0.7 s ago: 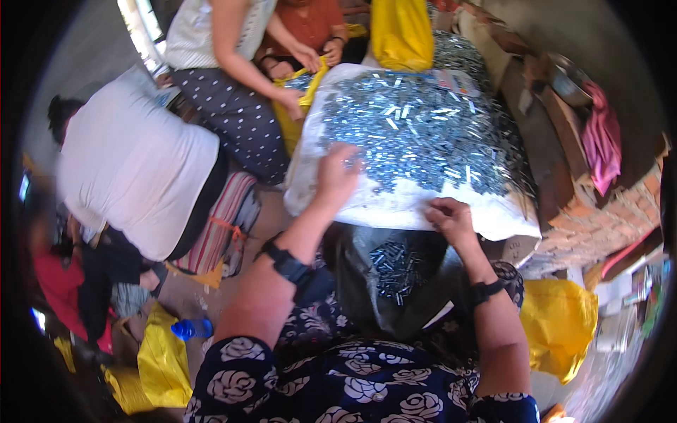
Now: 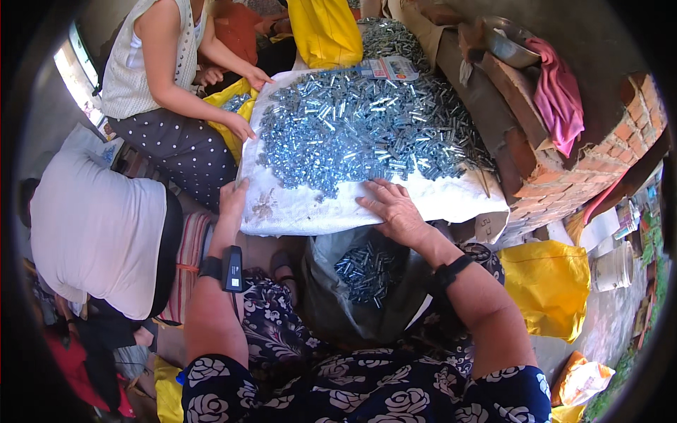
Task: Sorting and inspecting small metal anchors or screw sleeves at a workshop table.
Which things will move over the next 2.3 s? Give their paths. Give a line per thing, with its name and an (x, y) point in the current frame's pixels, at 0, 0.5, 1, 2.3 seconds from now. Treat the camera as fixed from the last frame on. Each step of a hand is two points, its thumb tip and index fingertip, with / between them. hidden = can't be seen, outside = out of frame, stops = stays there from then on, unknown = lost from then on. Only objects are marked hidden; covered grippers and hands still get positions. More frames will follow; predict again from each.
left hand: (248, 180)/(248, 185) (248, 178)/(244, 181) (274, 157)/(259, 148) (352, 180)/(356, 177)
right hand: (380, 225)/(361, 199) (380, 224)/(364, 199) (375, 232)/(362, 202) (409, 168)/(408, 157)

